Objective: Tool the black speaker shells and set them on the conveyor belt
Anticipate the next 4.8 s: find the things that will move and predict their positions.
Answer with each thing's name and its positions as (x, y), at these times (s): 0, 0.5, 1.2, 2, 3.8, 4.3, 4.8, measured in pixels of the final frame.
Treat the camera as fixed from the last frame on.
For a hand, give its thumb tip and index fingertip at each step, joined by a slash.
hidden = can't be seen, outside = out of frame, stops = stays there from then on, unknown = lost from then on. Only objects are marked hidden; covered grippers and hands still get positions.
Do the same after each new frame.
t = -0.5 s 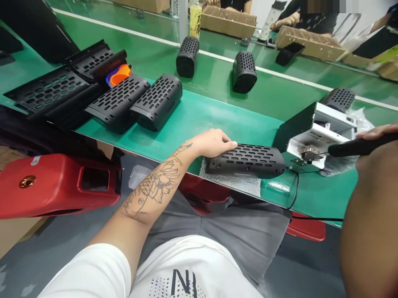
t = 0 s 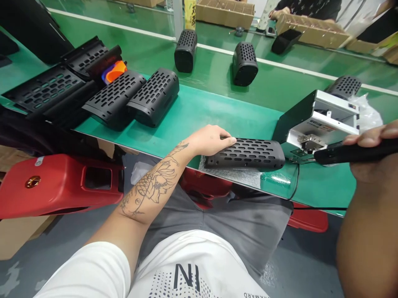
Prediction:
black electric screwdriver: hidden (261, 153) (241, 148) (300, 126) hidden hidden outside
black perforated speaker shell: (244, 154) (233, 159) (228, 164) (244, 164) (243, 59) stops
black perforated speaker shell: (245, 64) (245, 64) (245, 64) (245, 64) (267, 65) (246, 98) (249, 153)
left hand: (236, 141)/(232, 146) (238, 144)/(233, 151) (235, 149)/(229, 154) (221, 173)/(223, 135) (283, 81)/(259, 66) (226, 118)/(218, 91) (209, 172)/(220, 139)

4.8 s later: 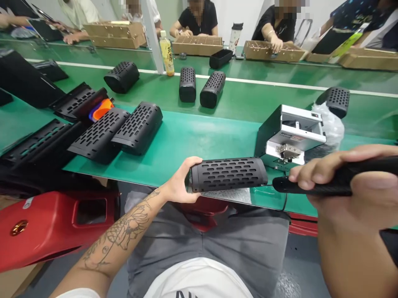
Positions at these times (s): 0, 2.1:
black electric screwdriver: (339, 180) (271, 178)
right hand: (356, 176)/(341, 162) (279, 172)/(286, 159)

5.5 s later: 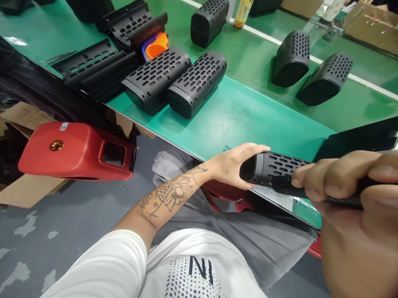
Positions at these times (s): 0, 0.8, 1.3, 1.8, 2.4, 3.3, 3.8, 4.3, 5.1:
black electric screwdriver: (345, 189) hidden outside outside outside hidden hidden outside outside
left hand: (255, 184)/(274, 150) (256, 197)/(254, 158) (275, 200)/(315, 190) (287, 190)/(303, 153) (286, 189)/(303, 154) (289, 192)/(299, 153) (291, 162)/(272, 151) (294, 164)/(273, 158) (293, 162)/(273, 161)
right hand: (365, 197)/(376, 184) outside outside unknown

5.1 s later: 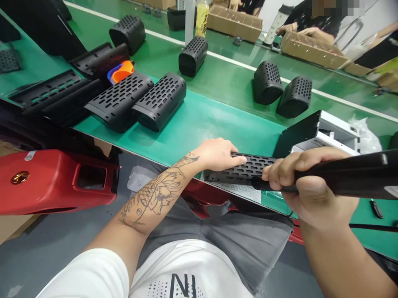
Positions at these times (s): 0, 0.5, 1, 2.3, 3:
black electric screwdriver: (330, 177) (322, 189) (315, 200) (259, 182) (309, 160)
black perforated speaker shell: (244, 170) (249, 171) (247, 171) (233, 175) (232, 171)
left hand: (247, 159)/(237, 160) (250, 160)/(238, 161) (245, 162)/(239, 164) (240, 169)/(234, 172) (239, 158)/(234, 162)

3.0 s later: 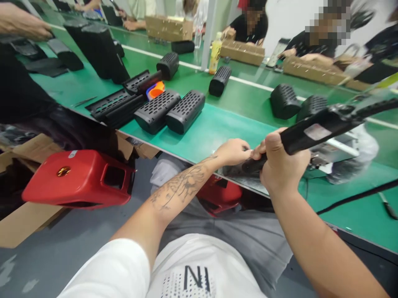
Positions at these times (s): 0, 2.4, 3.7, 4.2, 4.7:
black electric screwdriver: (302, 137) outside hidden hidden (322, 161)
black perforated speaker shell: (246, 166) (280, 97) stops
black perforated speaker shell: (285, 100) (264, 159) (262, 160) (268, 159) (262, 160)
left hand: (252, 153)/(247, 158) (215, 174)/(231, 148) (223, 175)/(234, 148) (231, 176)/(242, 150) (233, 178)/(243, 150)
right hand: (277, 134)/(277, 138) outside unknown

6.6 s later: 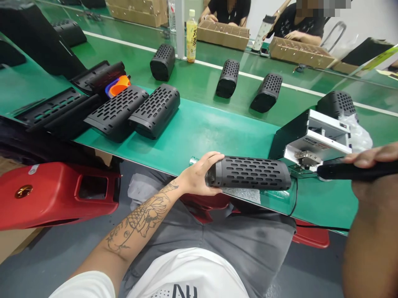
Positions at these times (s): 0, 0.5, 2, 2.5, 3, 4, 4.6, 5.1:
black electric screwdriver: hidden (271, 182) (360, 163) (388, 150) (362, 188) (342, 182) (349, 179) (374, 153)
black perforated speaker shell: (250, 174) (238, 173) (232, 171) (235, 174) (240, 169) (241, 169) (240, 168) (246, 173)
left hand: (218, 191)/(225, 156) (222, 190)/(227, 157) (230, 215)/(217, 185) (245, 196)/(258, 166) (255, 187)/(260, 154) (255, 186)/(259, 154) (256, 188)/(258, 153) (255, 165)/(244, 148)

